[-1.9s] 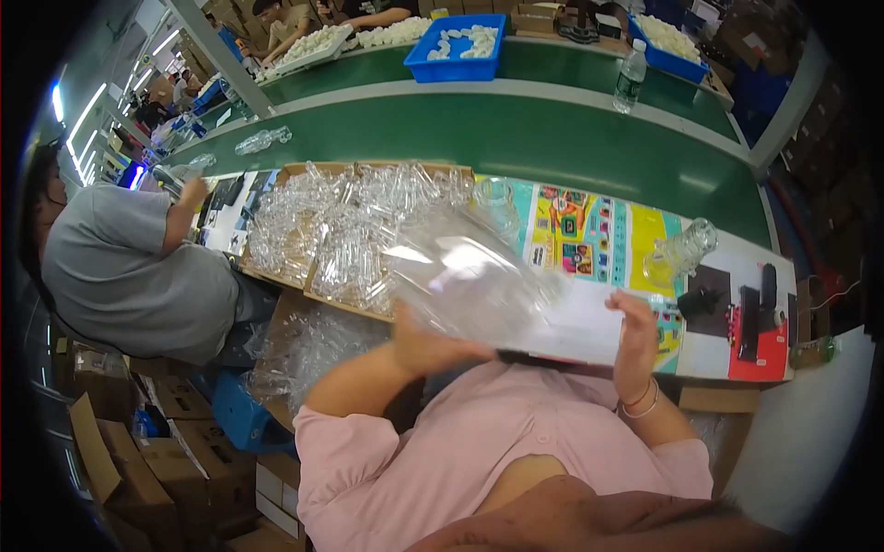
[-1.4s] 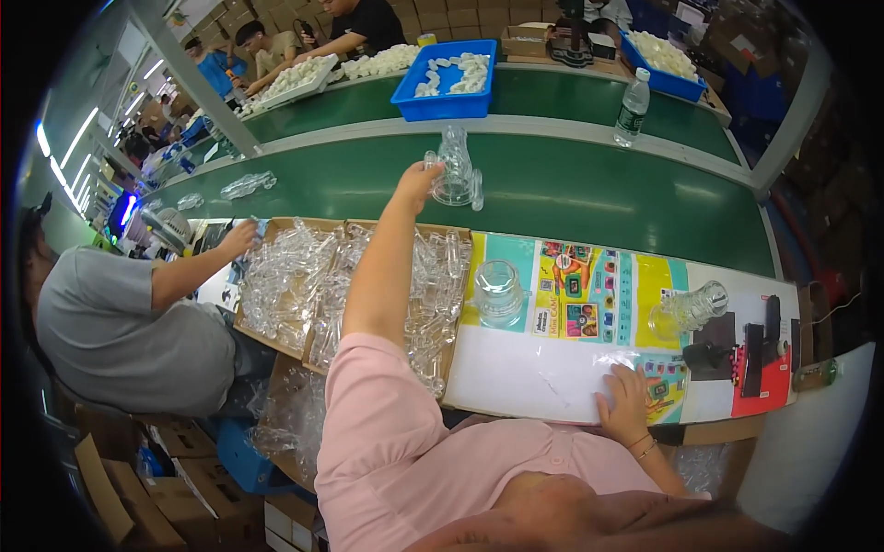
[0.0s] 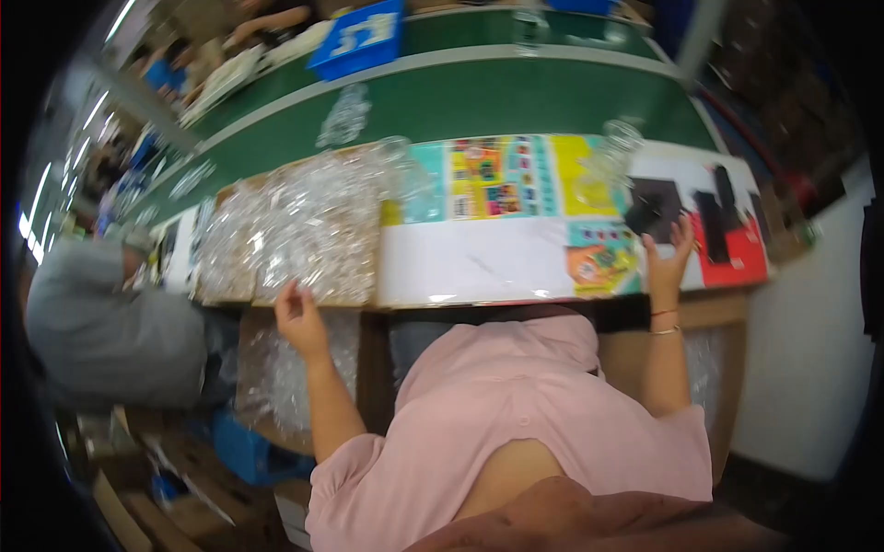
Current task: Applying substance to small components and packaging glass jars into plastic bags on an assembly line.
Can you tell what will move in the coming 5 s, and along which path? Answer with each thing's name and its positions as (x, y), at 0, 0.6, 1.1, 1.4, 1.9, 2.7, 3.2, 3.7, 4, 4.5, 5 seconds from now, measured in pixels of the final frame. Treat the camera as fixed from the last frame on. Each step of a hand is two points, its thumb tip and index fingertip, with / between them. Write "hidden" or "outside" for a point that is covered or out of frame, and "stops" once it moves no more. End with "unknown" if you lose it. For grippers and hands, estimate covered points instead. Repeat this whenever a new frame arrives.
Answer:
black glue bottle: (649, 215) (647, 256) (575, 275) (556, 262) (590, 318) (580, 263) (526, 268) (527, 256) (529, 260) (509, 301) (524, 329)
small clear plastic arm piece: hidden hidden hidden (234, 249) (433, 299) (498, 279) (493, 267) (492, 265) (493, 269) (482, 286) (473, 301)
left hand: (307, 284)/(301, 277) (239, 275)/(236, 266) (240, 256)/(239, 255) (231, 254)/(231, 251) (415, 315)/(406, 298) (479, 313)/(459, 292) (475, 309)/(452, 287) (474, 310)/(451, 290) (473, 309)/(458, 292) (477, 312)/(462, 282) (470, 320)/(463, 284)
right hand: (655, 236)/(687, 219) (640, 251)/(649, 242) (567, 286)/(581, 252) (554, 273)/(568, 247) (595, 325)/(616, 273) (642, 252)/(605, 209) (571, 289)/(567, 230) (570, 276)/(566, 222) (566, 275)/(564, 234) (537, 366)/(558, 303) (547, 397)/(569, 349)

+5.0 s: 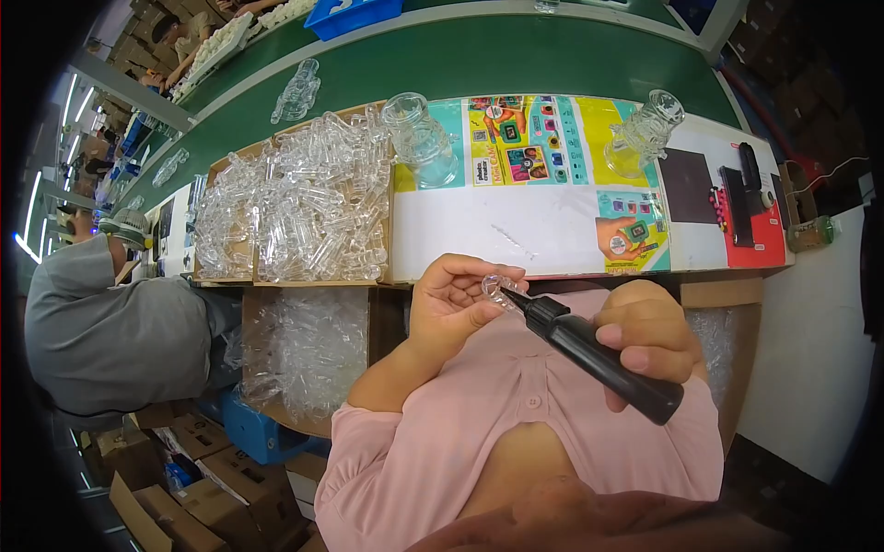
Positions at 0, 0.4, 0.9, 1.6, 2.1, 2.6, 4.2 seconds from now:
black glue bottle: (605, 362) (597, 368) (614, 331) (614, 207) (611, 205) (617, 212) (655, 244)
small clear plastic arm piece: (503, 293) (505, 290) (512, 279) (474, 174) (463, 190) stops
small clear plastic arm piece: hidden hidden hidden hidden (316, 205) (369, 191) (540, 246)
left hand: (498, 311)/(487, 270) (499, 308)/(485, 269) (500, 307)/(482, 276) (493, 199)/(484, 171) (326, 227)/(321, 213) (359, 214)/(358, 201) (523, 283)/(514, 247)
right hand: (594, 404)/(628, 359) (589, 396)/(619, 371) (604, 367)/(632, 311) (636, 187)/(622, 189) (630, 187)/(612, 187) (637, 190)/(622, 187) (696, 239)/(658, 195)

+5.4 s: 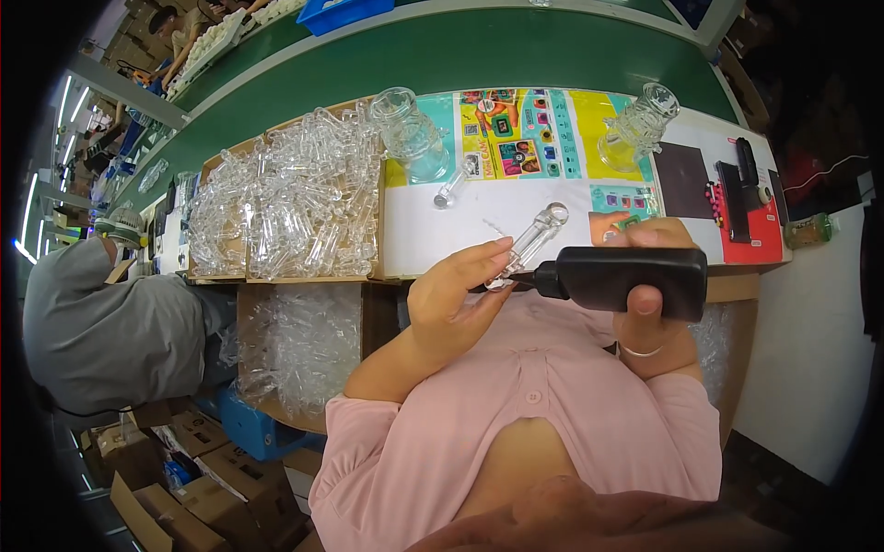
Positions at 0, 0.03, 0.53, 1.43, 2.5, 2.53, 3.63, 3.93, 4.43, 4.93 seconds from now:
clear figure-shaped jar: (638, 127) (638, 127) (638, 127) (638, 127) (638, 127) (638, 127) (638, 127) (638, 127) (638, 127) (572, 165)
black glue bottle: (627, 282) (627, 286) (606, 343) (589, 370) (627, 203) (633, 204) (674, 187) stops
small clear plastic arm piece: (529, 244) (527, 244) (526, 264) (531, 286) (516, 258) (518, 258) (570, 222) (578, 217) (662, 232) (637, 246)
left hand: (507, 281)/(502, 254) (506, 280)/(502, 254) (504, 287)/(502, 251) (508, 303)/(492, 263) (513, 278)/(499, 246) (511, 275)/(496, 243) (565, 202)/(570, 201) (575, 197)/(577, 200) (618, 168)/(594, 107) (568, 220)/(543, 146)
right hand: (628, 292)/(637, 230) (625, 299)/(636, 237) (579, 381)/(625, 330) (583, 372)/(608, 370) (670, 194)/(648, 163) (672, 198)/(651, 169) (697, 208)/(737, 198) (679, 217)/(733, 207) (678, 233)/(686, 203) (655, 242)/(655, 207)

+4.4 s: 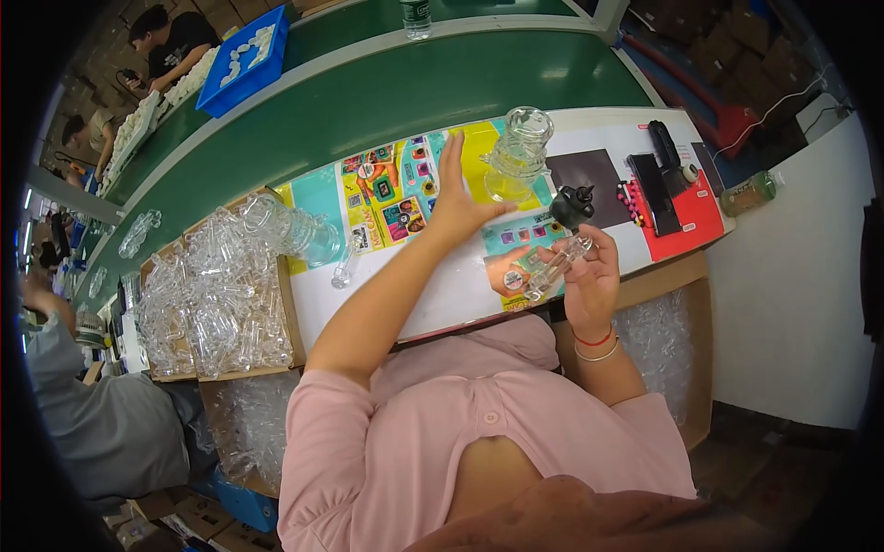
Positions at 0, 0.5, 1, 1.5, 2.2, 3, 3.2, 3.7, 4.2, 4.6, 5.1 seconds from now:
clear figure-shaped jar: (517, 155) (422, 241) (371, 323) (416, 456) (251, 348) (283, 351) (273, 348) (318, 384) (383, 427) (429, 457) (156, 169)
small clear plastic arm piece: (349, 259) (349, 259) (349, 259) (349, 259) (349, 259) (355, 260) (374, 262) (398, 329) (313, 258) (250, 198) (194, 136)
small clear plastic arm piece: (557, 266) (524, 295) (440, 348) (419, 422) (270, 387) (273, 390) (271, 393) hidden hidden hidden (134, 189)
left hand: (507, 202)/(468, 145) (437, 293)/(408, 213) (402, 383)/(372, 287) (428, 446)/(423, 407) (319, 405)/(267, 340) (303, 382)/(286, 324) (308, 379)/(279, 319) unknown
right hand: (574, 263)/(581, 227) (543, 286)/(541, 244) (462, 345)/(456, 300) (462, 419)/(405, 365) (354, 384)/(325, 309) (384, 253)/(371, 235) (385, 269)/(377, 253) (406, 332)/(396, 300) (427, 362)/(371, 339) (459, 417)/(400, 403) (454, 354)/(439, 340)

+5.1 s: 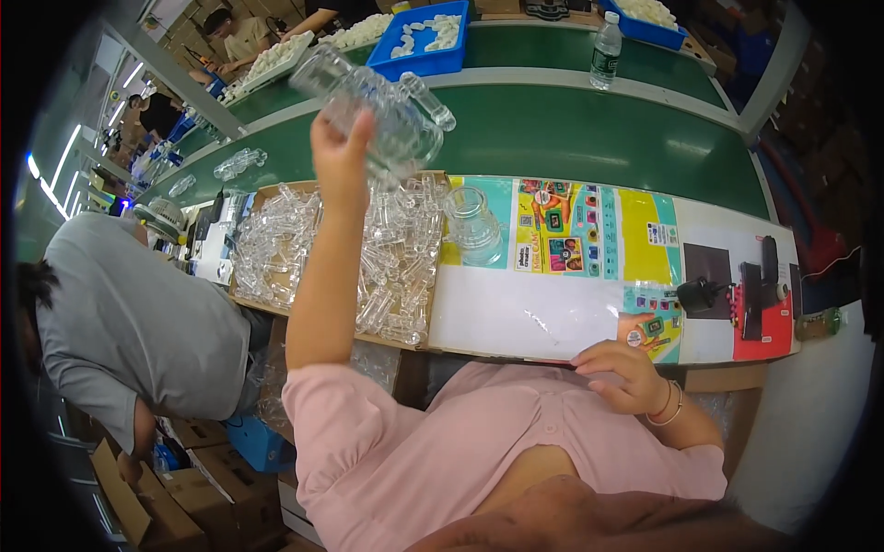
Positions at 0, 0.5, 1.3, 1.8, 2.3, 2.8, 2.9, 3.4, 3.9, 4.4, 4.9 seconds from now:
clear figure-shaped jar: (370, 113) (436, 119) (405, 149) stops
black glue bottle: (698, 295) (698, 295) (701, 289) (716, 300) (669, 316) (680, 323) (698, 325) (653, 369) (635, 401) (638, 389) (612, 437)
small clear plastic arm piece: (427, 102) (457, 136) (426, 151) stops
small clear plastic arm piece: (341, 121) (413, 117) (382, 160) stops
small clear plastic arm piece: hidden hidden (301, 215) (351, 281) (533, 291) (528, 317) (542, 333) (561, 362) (563, 364) (564, 366) (552, 365)
left hand: (365, 123)/(343, 108) (429, 129)/(412, 112) (301, 225)/(291, 218) (346, 289)/(325, 271) (543, 305)/(538, 275) (515, 335)/(515, 310) (524, 347)/(523, 321) (538, 384)/(535, 355) (543, 394)/(535, 364) (538, 392)/(538, 367) (535, 384)/(540, 365)
right hand: (595, 385)/(587, 371) (639, 343)/(640, 328) (688, 288)/(700, 275) (708, 294)/(710, 285) (651, 336)/(667, 305) (674, 353)/(696, 313) (702, 353)/(715, 307) (675, 388)/(666, 336) (637, 426)/(651, 372) (645, 410)/(653, 363) (593, 462)/(629, 433)

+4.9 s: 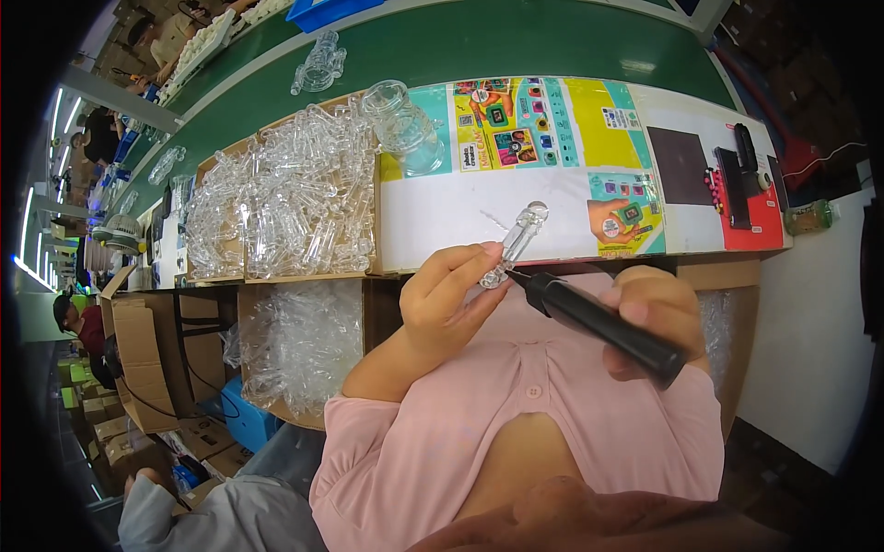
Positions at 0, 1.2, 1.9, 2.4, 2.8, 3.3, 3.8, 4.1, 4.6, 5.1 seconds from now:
black glue bottle: (608, 326) (594, 360) (642, 222) (625, 178) (622, 178) (626, 191) (638, 194) (650, 208) (642, 260) (639, 273)
small clear plastic arm piece: (514, 243) (532, 272) (526, 240) (522, 148) (513, 172) stops
small clear plastic arm piece: hidden hidden hidden hidden hidden (326, 178) (500, 233) (528, 250) (536, 239) (532, 238)
left hand: (502, 279)/(499, 246) (507, 293)/(484, 259) (507, 260)/(492, 229) (525, 160)/(518, 136) (375, 192)/(373, 175) (334, 187)/(325, 172) (479, 235)/(485, 215) (514, 281)/(505, 245) (517, 295)/(502, 257) (516, 291)/(500, 260)
right hand: (590, 361)/(629, 308) (598, 359)/(622, 360) (668, 215)/(650, 193) (642, 163)/(629, 160) (637, 166)/(623, 161) (643, 175)/(626, 171) (662, 176)/(639, 177) (682, 189)/(654, 173) (670, 276)/(656, 211) (660, 300)/(652, 231)

